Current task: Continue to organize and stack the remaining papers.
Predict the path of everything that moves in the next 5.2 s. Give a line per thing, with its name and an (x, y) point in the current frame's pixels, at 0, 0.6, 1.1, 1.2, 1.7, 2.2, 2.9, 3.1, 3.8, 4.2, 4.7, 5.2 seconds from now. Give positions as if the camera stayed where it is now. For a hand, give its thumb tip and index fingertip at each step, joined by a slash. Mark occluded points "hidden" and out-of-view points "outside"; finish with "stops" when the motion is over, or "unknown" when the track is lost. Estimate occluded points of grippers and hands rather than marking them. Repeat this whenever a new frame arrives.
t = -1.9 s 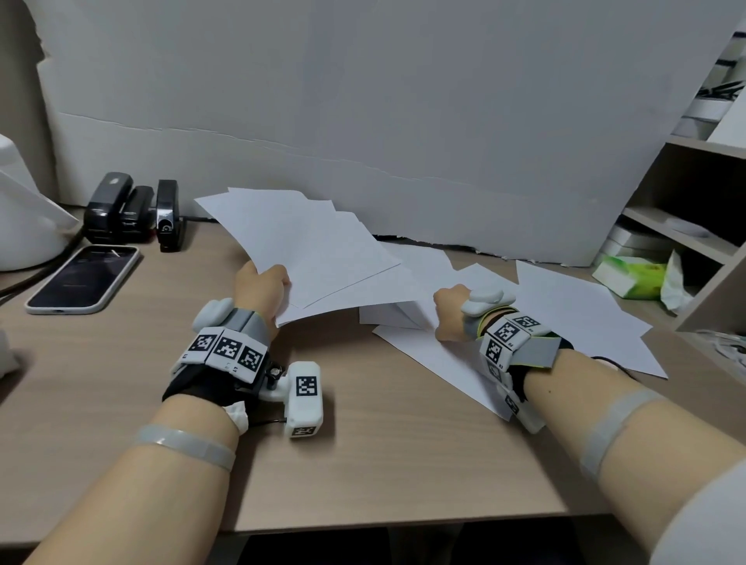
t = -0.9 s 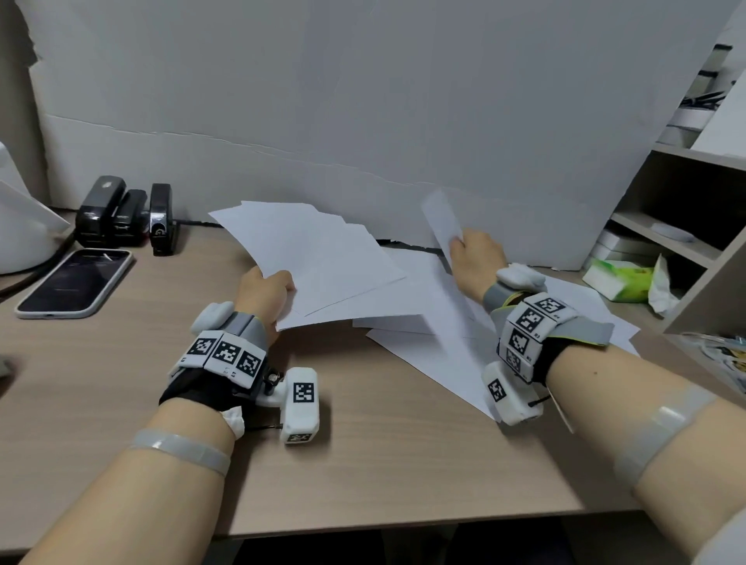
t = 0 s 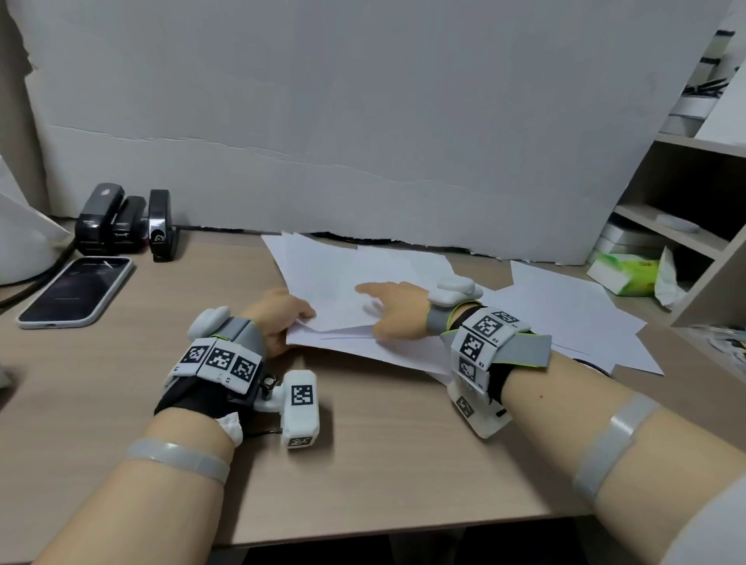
stack of white paper: (356, 297) (273, 223) (275, 229) (276, 230) (327, 266) (342, 290) (391, 216) (410, 187) (395, 164) (397, 164) (398, 177) (396, 187)
white paper sheet: (383, 300) (384, 288) (391, 275) (393, 271) (419, 191) (341, 276) hidden hidden hidden hidden hidden hidden
left hand: (308, 320)/(315, 311) (263, 274)/(256, 258) (265, 275)/(261, 260) (266, 274)/(263, 256) (305, 296)/(310, 273) (322, 312)/(329, 302) (345, 254)/(353, 223) (358, 238)/(366, 209) (364, 194)/(317, 162) (359, 180)/(336, 167) (378, 165)/(318, 137) (373, 194)/(342, 187)
right hand: (381, 327)/(359, 287) (349, 324)/(376, 293) (384, 302)/(382, 287) (394, 291)/(393, 291) (442, 224)/(424, 214) (364, 319)/(340, 301) (433, 232)/(473, 227) (454, 206)/(467, 206) (431, 201)/(447, 183) (438, 194)/(438, 192) (434, 184)/(464, 168) (428, 202)/(440, 191)

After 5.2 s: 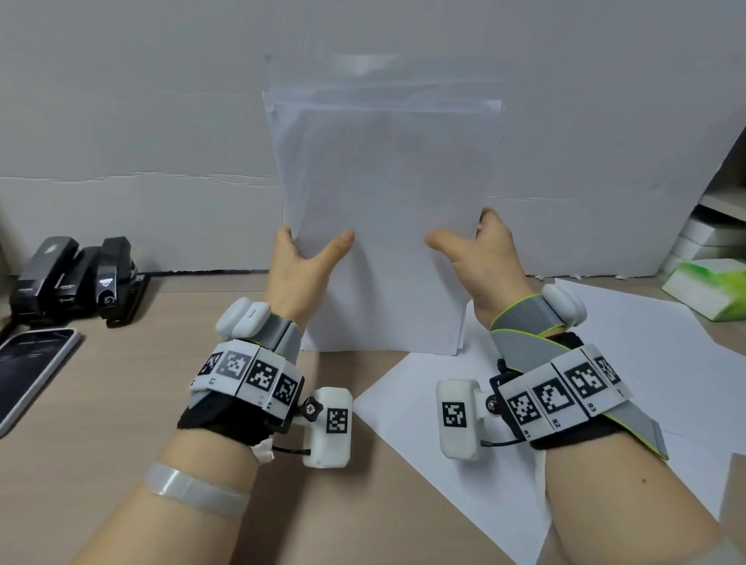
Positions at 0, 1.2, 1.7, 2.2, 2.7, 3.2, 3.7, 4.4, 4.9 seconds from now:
stack of white paper: (385, 215) (384, 272) (378, 278) (376, 240) (374, 260) (376, 244) (397, 227) (476, 275) (330, 291)
left hand: (352, 231)/(315, 220) (300, 230)/(210, 158) (310, 259)/(289, 239) (301, 243)/(288, 227) (304, 288)/(297, 268) (295, 268)/(290, 245) (361, 285)/(352, 271) (410, 331)/(408, 324) (289, 341)/(288, 311)
right hand: (430, 234)/(448, 214) (464, 242)/(472, 226) (448, 246)/(483, 206) (461, 238)/(463, 227) (448, 287)/(440, 274) (462, 264)/(461, 264) (430, 257)/(431, 266) (555, 299)/(530, 284) (459, 340)/(466, 352)

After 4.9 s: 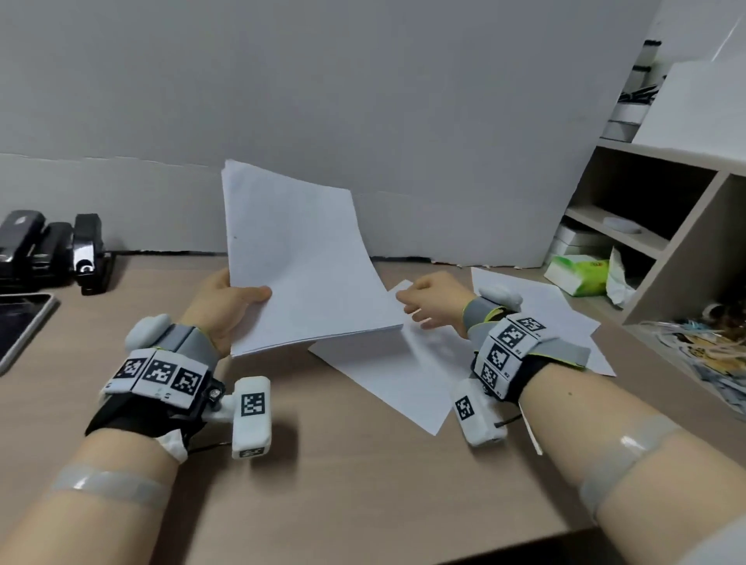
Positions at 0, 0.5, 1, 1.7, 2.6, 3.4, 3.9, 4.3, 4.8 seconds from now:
stack of white paper: (301, 259) (248, 273) (247, 272) (252, 278) (343, 352) (352, 284) (389, 317) (388, 327) (390, 329)
white paper sheet: (408, 361) (396, 352) (409, 334) (411, 324) (330, 284) hidden hidden hidden hidden
left hand: (268, 296)/(266, 274) (225, 305)/(216, 283) (224, 306)/(216, 286) (229, 306)/(220, 289) (315, 349)/(321, 332) (309, 315)/(317, 295) (349, 332)/(357, 327) (336, 316)/(346, 334) (355, 345)/(362, 338)
right hand: (398, 295)/(403, 304) (343, 381)/(370, 352) (363, 381)/(372, 359) (372, 365)/(377, 362) (347, 324)/(326, 327) (480, 333)/(491, 324) (502, 343)/(502, 345) (483, 350)/(506, 346) (513, 308)/(495, 312)

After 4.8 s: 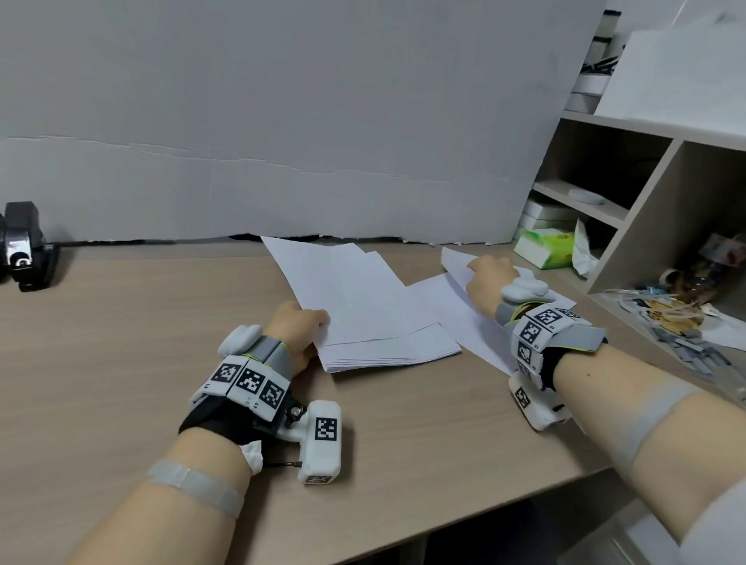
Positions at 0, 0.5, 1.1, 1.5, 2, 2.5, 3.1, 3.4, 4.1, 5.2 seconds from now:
stack of white paper: (361, 309) (360, 308) (347, 286) (324, 268) (322, 272) (321, 275) (349, 290) (363, 317) (356, 308) (337, 302)
white paper sheet: (495, 285) (337, 278) hidden hidden hidden hidden hidden hidden hidden hidden
white paper sheet: (460, 315) (460, 315) (495, 305) (494, 308) (493, 311) (493, 309) (462, 241) (329, 237) (346, 303) hidden
white paper sheet: hidden hidden hidden hidden hidden hidden (500, 325) (500, 325) (500, 325) (513, 297)
left hand: (326, 327)/(333, 320) (316, 296)/(335, 305) (316, 315)/(319, 298) (290, 296)/(288, 278) (288, 298)/(288, 283) (288, 302)/(288, 289) (309, 311)/(312, 300) (319, 320)/(322, 313) (312, 304)/(330, 303) (291, 323)/(293, 308)
right hand: (483, 281)/(466, 287) (354, 314)/(359, 328) (455, 299)/(466, 302) (456, 338)/(462, 323) (461, 343)/(463, 325) (461, 333)/(463, 323) (465, 249)/(450, 264) (378, 278)/(348, 278) (418, 311)/(389, 283) (505, 285)/(505, 293)

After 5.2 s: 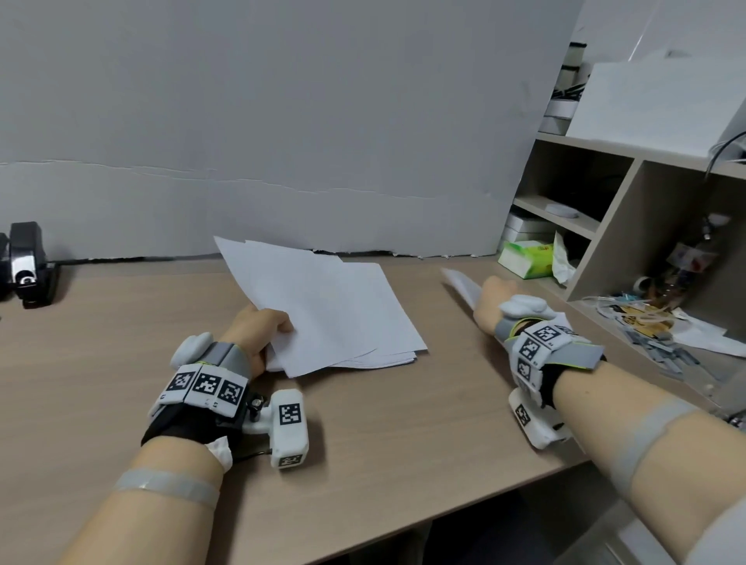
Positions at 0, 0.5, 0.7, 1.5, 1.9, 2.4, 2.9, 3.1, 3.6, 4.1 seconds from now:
stack of white paper: (332, 312) (354, 325) (350, 326) (375, 255) (370, 231) (372, 246) (378, 230) (373, 247) (378, 239) (370, 246)
white paper sheet: (490, 301) (352, 311) (350, 316) hidden hidden hidden hidden hidden hidden hidden
left hand: (288, 333)/(290, 319) (285, 303)/(303, 311) (311, 312)/(316, 319) (313, 309)/(309, 285) (323, 273)/(308, 247) (342, 251)/(303, 232) (344, 198)/(312, 192) (344, 237)/(315, 221) (340, 202)/(325, 195) (335, 210)/(305, 215)
right hand: (489, 294)/(489, 301) (420, 302)/(389, 307) (416, 313)/(388, 321) (430, 244)/(440, 243) (430, 226)/(436, 214) (422, 219)/(454, 207) (423, 213)/(434, 202) (427, 218)/(454, 197) (425, 197)/(431, 188) (406, 237)/(408, 232)

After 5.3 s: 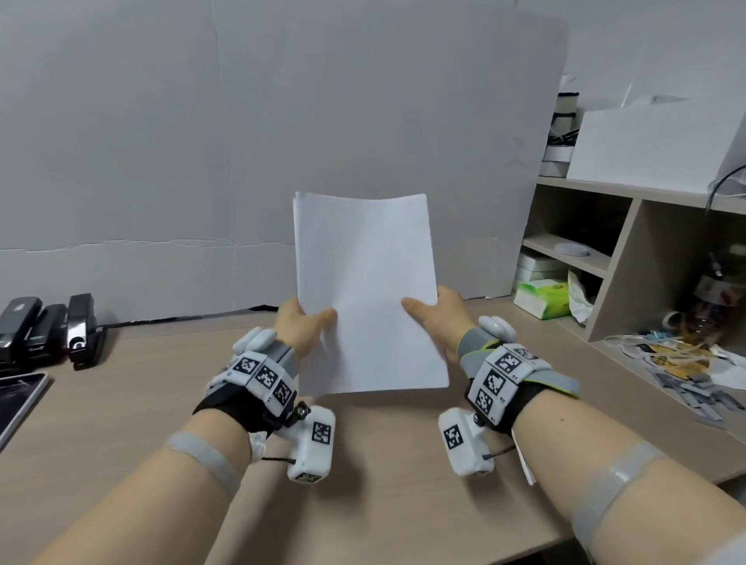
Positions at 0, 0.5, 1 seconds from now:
stack of white paper: (368, 294) (343, 355) (338, 353)
right hand: (400, 299)/(406, 296) (387, 346)/(397, 344) (379, 354)/(396, 349)

